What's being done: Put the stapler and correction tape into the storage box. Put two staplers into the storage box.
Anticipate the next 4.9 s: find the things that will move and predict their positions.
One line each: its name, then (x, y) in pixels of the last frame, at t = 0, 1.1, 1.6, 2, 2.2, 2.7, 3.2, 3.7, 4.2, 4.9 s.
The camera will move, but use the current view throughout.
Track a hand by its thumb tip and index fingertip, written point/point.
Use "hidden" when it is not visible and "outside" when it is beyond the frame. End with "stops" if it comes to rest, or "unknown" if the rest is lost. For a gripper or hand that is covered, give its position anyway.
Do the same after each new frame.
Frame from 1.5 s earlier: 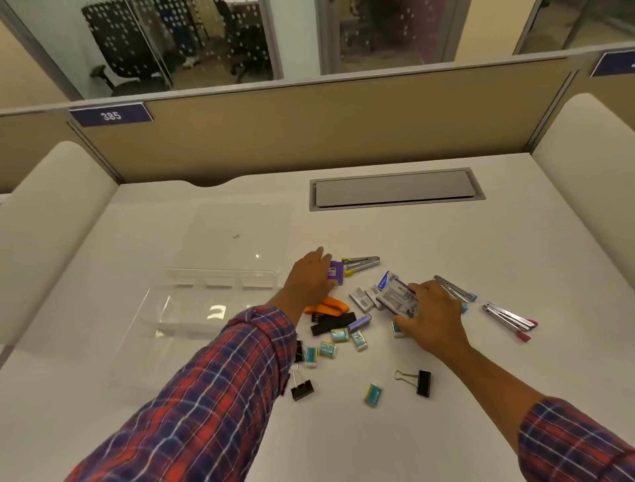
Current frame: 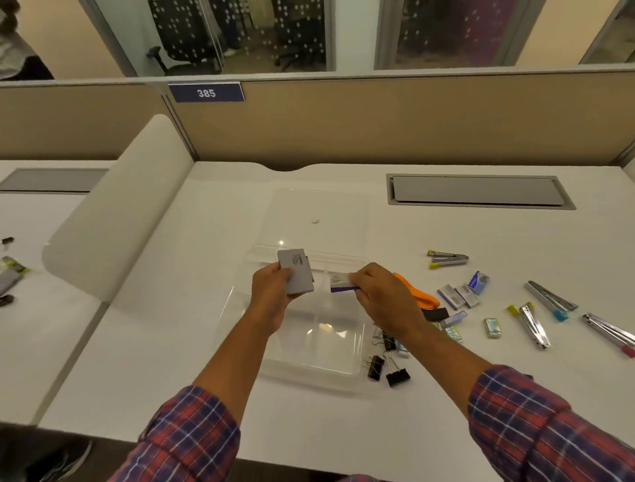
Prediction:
purple and grey card holder: (296, 271) (301, 281) (326, 280) (338, 286) stops
yellow-tipped stapler: (531, 324) (531, 324) (531, 324) (531, 324) (531, 324) (531, 324) (531, 324) (531, 324) (531, 324) (527, 309)
left hand: (291, 274)/(293, 264) (294, 286)/(299, 270) (317, 282)/(323, 269) (312, 283)/(315, 274) (314, 290)/(320, 278) (314, 292)/(320, 276) (328, 285)/(317, 262) (409, 274)/(397, 243) (447, 267)/(444, 240) (449, 258)/(446, 254)
right hand: (360, 290)/(354, 279) (335, 289)/(339, 267) (327, 308)/(335, 256) (340, 310)/(341, 270) (340, 305)/(335, 274) (340, 300)/(335, 275) (349, 294)/(356, 260) (426, 296)/(441, 264) (511, 321)/(529, 297) (528, 318)/(531, 307)

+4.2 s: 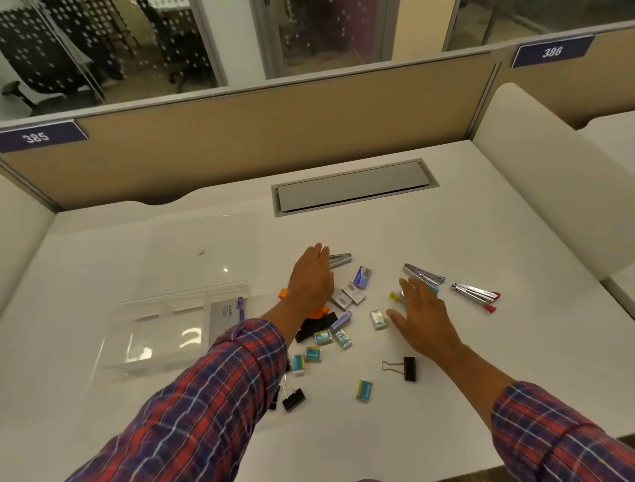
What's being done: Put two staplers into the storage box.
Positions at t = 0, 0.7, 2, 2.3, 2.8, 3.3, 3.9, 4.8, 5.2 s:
yellow-tipped stapler: (337, 260) (333, 256) (115, 337) (102, 348) (150, 314) (194, 324) (198, 328) stops
yellow-tipped stapler: (398, 297) (405, 293) (163, 315) (163, 323) (183, 331) stops
left hand: (330, 271)/(323, 245) (328, 262)/(327, 258) (113, 334)/(107, 329) (100, 344)/(90, 342) (149, 319)/(150, 314) (181, 321)/(191, 322) (197, 335)/(186, 316) (316, 293)/(305, 265) (412, 292)/(410, 264)
right hand: (391, 310)/(403, 281) (406, 301)/(409, 290) (170, 324)/(172, 306) (181, 329)/(177, 314) (207, 301)/(205, 288) (267, 306)/(266, 296) (276, 306)/(274, 299) (356, 305)/(366, 274) (453, 298)/(461, 274)

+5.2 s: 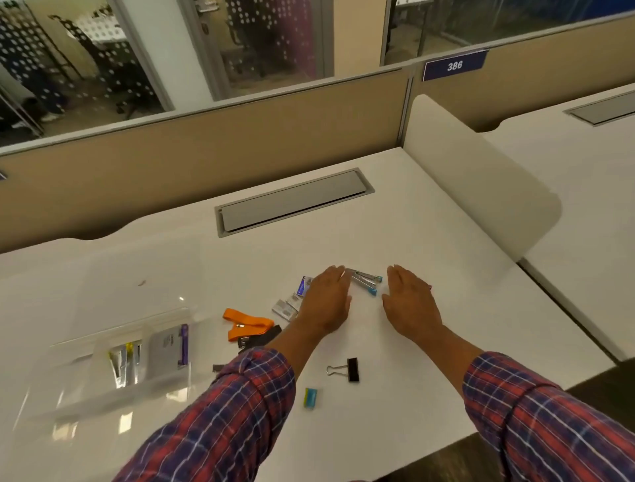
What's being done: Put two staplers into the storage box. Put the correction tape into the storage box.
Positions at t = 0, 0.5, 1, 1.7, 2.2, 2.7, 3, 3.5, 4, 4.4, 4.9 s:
blue-tipped stapler: (364, 280) (372, 289) (323, 276) (113, 331) (121, 356) (118, 362) stops
red-tipped stapler: (405, 289) (402, 288) (370, 283) (228, 295) (156, 316) (113, 354) (124, 365) (129, 361) stops
left hand: (349, 295)/(346, 268) (362, 293)/(362, 287) (322, 283)/(318, 282) (110, 338)/(107, 355) (114, 361)/(101, 368) (98, 357)/(93, 357) (90, 364)/(90, 344) (93, 366)/(90, 346) (123, 352)/(104, 327) (201, 333)/(183, 304) (269, 327)/(266, 296)
right hand: (388, 295)/(394, 272) (417, 301)/(414, 298) (373, 293)/(375, 292) (224, 306)/(224, 299) (153, 328)/(152, 318) (129, 348)/(104, 353) (134, 355)/(117, 361) (134, 368)/(121, 353) (164, 348)/(178, 310) (238, 338)/(252, 303) (312, 313)/(312, 284)

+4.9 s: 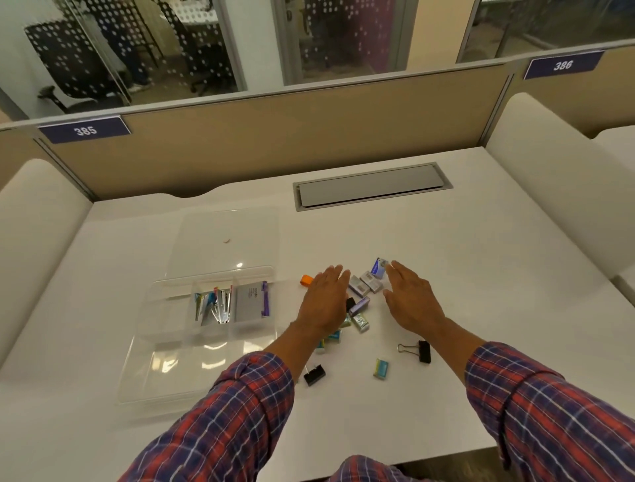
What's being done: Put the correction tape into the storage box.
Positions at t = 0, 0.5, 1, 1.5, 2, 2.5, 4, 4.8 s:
small blue staple box: (379, 267) (379, 267) (383, 275) (396, 265) (392, 260) (372, 272) (255, 370) (255, 370)
small grey staple box: (358, 285) (363, 289) (348, 266) (345, 283) (341, 290) (337, 299) (238, 345) (264, 344)
small grey staple box: (371, 281) (371, 281) (371, 281) (371, 281) (371, 281) (366, 279) (253, 335) hidden
small blue and grey staple box: (359, 305) (359, 305) (359, 305) (359, 305) (359, 288) (337, 311) (233, 348) (259, 351)
left hand: (346, 297)/(346, 268) (352, 290)/(359, 280) (352, 272)/(347, 261) (357, 283)/(356, 284) (361, 283)/(355, 289) (338, 288)/(342, 284) (240, 354)/(237, 336) (262, 355)/(252, 334)
right hand: (388, 292)/(390, 264) (402, 273)/(376, 249) (390, 277)/(387, 268) (399, 264)/(390, 265) (386, 267)/(385, 257) (365, 276)/(375, 270) (252, 342)/(248, 326) (279, 315)/(271, 308)

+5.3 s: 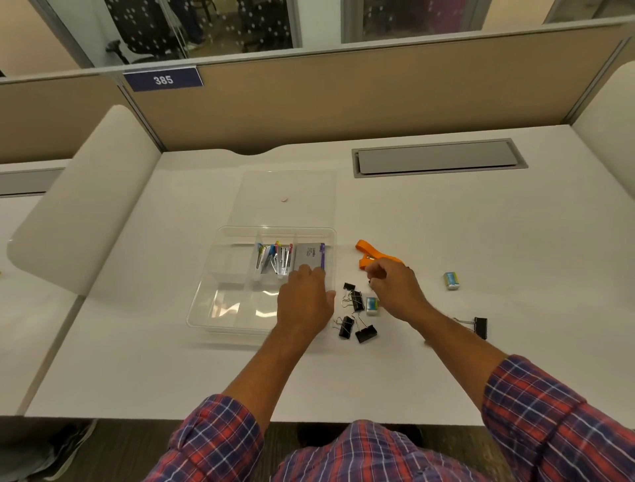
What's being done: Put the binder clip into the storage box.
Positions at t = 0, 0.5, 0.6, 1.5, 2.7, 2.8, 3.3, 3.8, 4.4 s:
large black binder clip: (365, 334) (365, 334) (365, 334) (372, 318) (448, 288) (465, 293) hidden hidden hidden
large black binder clip: (479, 327) (479, 327) (479, 327) (479, 327) (479, 327) (479, 327) (479, 327) (484, 326) (491, 321)
left hand: (333, 289)/(320, 273) (355, 307)/(359, 290) (355, 307)/(359, 291) (362, 296)/(364, 283) (374, 301)/(372, 303) (372, 310)/(368, 310) (375, 330)/(360, 317) (363, 333)/(340, 319) (362, 336)/(340, 329)
right hand: (378, 281)/(369, 273) (379, 308)/(378, 295) (374, 322)/(372, 306) (380, 318)/(372, 302) (442, 272)/(445, 263) (456, 275)/(454, 267) (464, 339)/(480, 310) (470, 338)/(484, 324) (472, 327)/(492, 323)

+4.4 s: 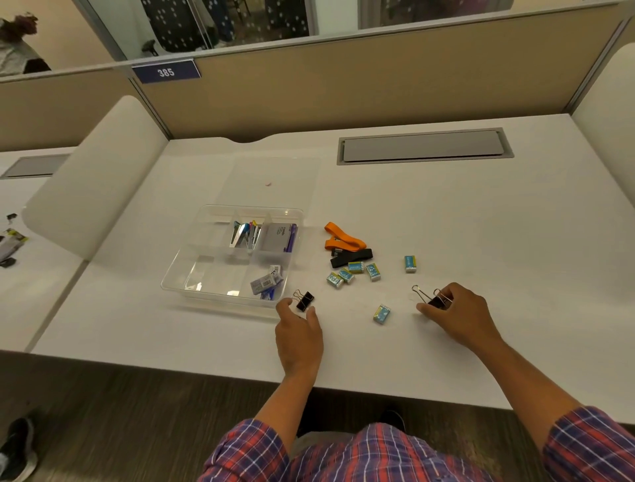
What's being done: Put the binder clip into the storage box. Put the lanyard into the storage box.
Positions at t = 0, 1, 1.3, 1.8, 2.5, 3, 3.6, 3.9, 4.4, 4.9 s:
large black binder clip: hidden (399, 282) (328, 264) (224, 245) (219, 243) stops
large black binder clip: (437, 301) (394, 260) (327, 241) (222, 226) (225, 227) stops
medium black binder clip: (305, 300) (315, 265) (265, 257) (197, 229) (199, 224) (209, 222) (211, 226) (211, 228) stops
medium black binder clip: hidden (297, 274) (246, 262) hidden hidden hidden hidden hidden (216, 234) (216, 234)
left hand: (310, 307)/(291, 299) (302, 259)/(307, 263) (247, 250)/(252, 254) (183, 225)/(189, 230) (181, 223)/(186, 228) (191, 216)/(195, 222) (220, 222)/(218, 212) (226, 222)/(226, 200) (292, 224)/(289, 193) (340, 249)/(339, 222)
right hand: (417, 306)/(438, 303) (386, 256)/(387, 261) (315, 238)/(314, 247) (208, 224)/(217, 228) (215, 225)/(213, 220) (221, 206)/(220, 207) (236, 228)/(248, 224) (242, 235)/(259, 209) (304, 236)/(326, 211) (359, 250)/(364, 234)

